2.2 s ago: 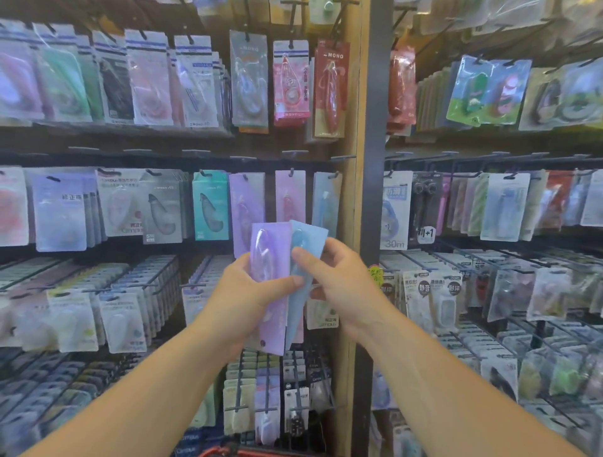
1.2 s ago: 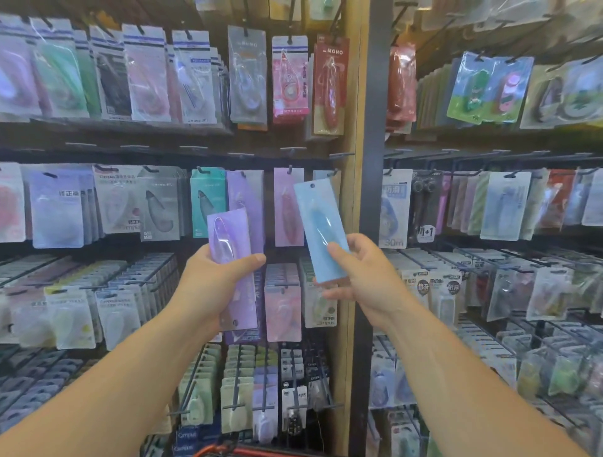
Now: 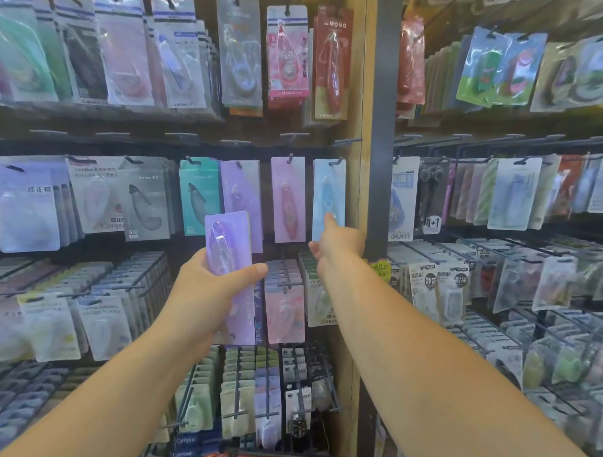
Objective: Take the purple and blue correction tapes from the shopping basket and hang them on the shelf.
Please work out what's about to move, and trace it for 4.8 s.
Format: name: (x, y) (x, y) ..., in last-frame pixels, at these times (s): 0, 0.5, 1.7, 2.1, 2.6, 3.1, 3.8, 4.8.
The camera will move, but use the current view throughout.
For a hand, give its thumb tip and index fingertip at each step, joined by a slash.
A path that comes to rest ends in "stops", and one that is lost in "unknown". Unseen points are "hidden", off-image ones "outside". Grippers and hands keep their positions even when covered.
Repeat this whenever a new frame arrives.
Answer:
purple correction tape pack: (231, 277) (266, 312) (328, 420) (349, 405) (328, 389) (301, 352) (241, 246) (238, 209)
pink correction tape pack: hidden hidden outside (311, 442) (309, 428) (312, 396) (311, 253) (300, 202)
left hand: (262, 267)/(249, 254) (303, 322)/(287, 286) (312, 409)/(318, 393) (325, 402)/(306, 370) (325, 376)/(296, 358) (270, 340)/(299, 344) (237, 243)/(248, 245) (231, 209)/(240, 227)
right hand: (328, 212)/(329, 228) (283, 264)/(281, 269) (340, 436)/(336, 433) (342, 413)/(325, 400) (330, 399)/(318, 358) (317, 428)/(313, 377) (316, 277)/(309, 263) (301, 214)/(301, 207)

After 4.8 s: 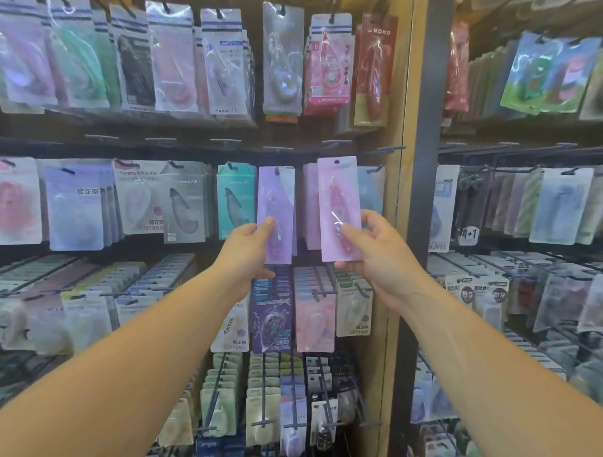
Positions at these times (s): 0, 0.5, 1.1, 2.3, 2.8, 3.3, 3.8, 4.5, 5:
pink correction tape pack: (339, 209) (325, 209) (325, 208) hidden hidden hidden (326, 207) stops
light blue correction tape pack: hidden hidden hidden outside outside outside (382, 353) (381, 209) (384, 212)
left hand: (268, 214)/(276, 233) (271, 217)/(277, 234) (261, 227)/(252, 228) outside outside outside (263, 453)/(247, 386) (306, 290)/(279, 248) (309, 287)/(283, 248)
right hand: (341, 222)/(340, 215) (327, 221)/(327, 220) (326, 229)/(340, 225) outside outside outside (374, 347)/(380, 339) (379, 192)/(386, 220) (385, 193)/(404, 235)

